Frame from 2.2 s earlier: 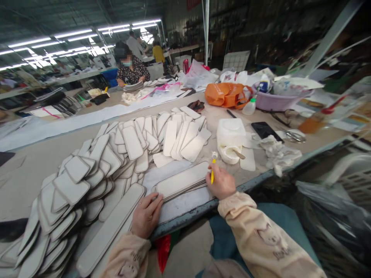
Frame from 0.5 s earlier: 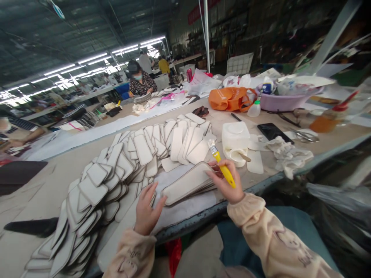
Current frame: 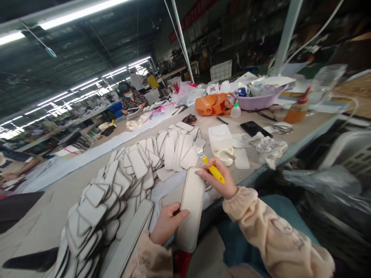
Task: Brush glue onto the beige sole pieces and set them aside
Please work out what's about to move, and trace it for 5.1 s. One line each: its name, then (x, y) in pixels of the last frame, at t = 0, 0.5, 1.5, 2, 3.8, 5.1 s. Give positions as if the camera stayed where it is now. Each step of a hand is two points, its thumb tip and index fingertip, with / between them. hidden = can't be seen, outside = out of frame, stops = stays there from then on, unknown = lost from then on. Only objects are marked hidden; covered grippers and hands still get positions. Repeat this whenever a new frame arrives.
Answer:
yellow-handled glue brush: (212, 168) (213, 170) (211, 174) (211, 177) (206, 184) hidden
beige layered sole piece: (191, 208) (203, 221) (204, 223) (204, 225) (197, 236) outside
left hand: (189, 211)/(188, 215) (205, 242)/(213, 241) (208, 244)/(214, 248) (209, 243)/(214, 245) (186, 235)/(200, 237) outside
right hand: (200, 174)/(208, 167) (202, 176)/(209, 170) (200, 181)/(207, 175) (201, 181)/(207, 176) (196, 191)/(202, 183) unknown

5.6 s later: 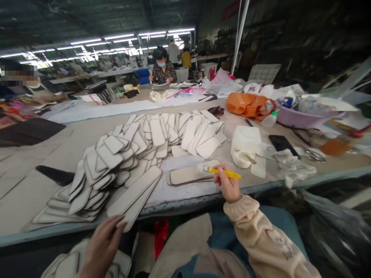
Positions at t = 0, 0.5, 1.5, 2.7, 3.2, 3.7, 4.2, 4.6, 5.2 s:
yellow-handled glue brush: (220, 171) (191, 172) (208, 173) (200, 175) (204, 171) (203, 168) (223, 172) (198, 186) (212, 174)
right hand: (219, 169)/(214, 169) (192, 168)/(189, 172) (204, 171)/(202, 171) (193, 173)/(191, 174) (199, 169)/(198, 173) (200, 166)/(199, 169) (220, 168)/(219, 168) (196, 183)/(194, 182) (210, 171)/(209, 171)

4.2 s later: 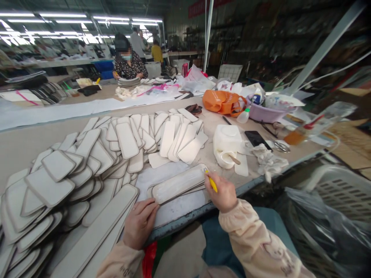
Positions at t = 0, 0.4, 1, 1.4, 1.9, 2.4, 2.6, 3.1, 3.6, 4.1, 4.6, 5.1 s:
yellow-handled glue brush: (211, 181) (185, 207) (200, 187) (194, 191) (192, 196) (196, 196) (232, 177) (254, 172) (249, 172) (240, 172) (232, 169) (214, 165)
thin cream sole piece: hidden hidden hidden hidden hidden hidden (200, 147) (200, 147) (202, 146) (198, 145) (196, 170) (186, 182)
left hand: (156, 208)/(158, 205) (157, 208)/(159, 205) (156, 208)/(158, 204) (157, 209)/(158, 205) (157, 209)/(159, 205) (155, 207)/(156, 202) (156, 188)/(154, 186) (187, 155)/(181, 153) (185, 155)/(181, 153) (178, 152)/(175, 148) (164, 172)/(162, 169) (161, 187)/(158, 180)
right hand: (207, 178)/(206, 176) (183, 203)/(180, 201) (197, 184)/(196, 183) (193, 190)/(192, 190) (192, 194)/(191, 194) (192, 197)/(189, 193) (226, 176)/(222, 171) (248, 168)/(244, 164) (242, 170)/(241, 165) (234, 171)/(233, 166) (224, 170)/(224, 162) (205, 169)/(208, 163)

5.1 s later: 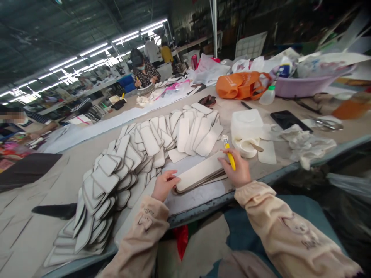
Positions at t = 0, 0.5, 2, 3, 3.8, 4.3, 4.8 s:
yellow-handled glue brush: (230, 154) (226, 155) (223, 155) (223, 155) (224, 154) (226, 155) (238, 146)
left hand: (180, 178)/(178, 172) (172, 182)/(173, 179) (179, 194)/(183, 189) (179, 193)/(182, 189) (179, 194)/(182, 189) (178, 194)/(181, 189) (185, 184)/(181, 170)
right hand: (221, 158)/(224, 152) (219, 159)/(220, 153) (219, 159)/(217, 154) (218, 159)/(218, 154) (218, 160)/(218, 156) (220, 160)/(220, 154) (219, 154)/(231, 143)

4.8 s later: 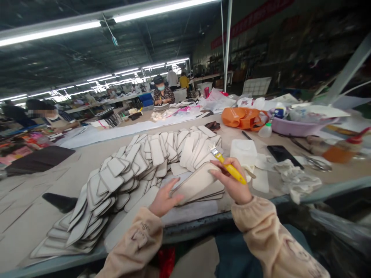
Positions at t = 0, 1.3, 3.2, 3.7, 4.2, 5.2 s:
yellow-handled glue brush: (230, 168) (230, 170) hidden hidden (217, 182) (254, 165)
thin cream sole piece: (196, 182) (218, 218) (192, 240) outside hidden hidden
left hand: (182, 195)/(181, 182) (221, 246)/(225, 241) (190, 269)/(195, 254) outside outside (176, 203)/(178, 202)

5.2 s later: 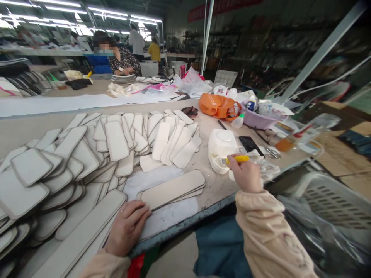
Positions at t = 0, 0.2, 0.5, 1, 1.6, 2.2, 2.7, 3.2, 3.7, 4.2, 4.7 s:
yellow-handled glue brush: (237, 159) (230, 160) (236, 161) (241, 162) (243, 161) (165, 191) (177, 181) (212, 168) (170, 192) (195, 179) (207, 173)
right hand: (229, 157)/(229, 161) (224, 159)/(225, 162) (230, 158)/(230, 161) (234, 160)/(234, 165) (236, 160)/(237, 158) (163, 185)/(165, 189) (174, 178)/(176, 182) (207, 164)/(207, 169) (167, 188)/(169, 193) (191, 175)/(193, 186) (202, 170)/(202, 173)

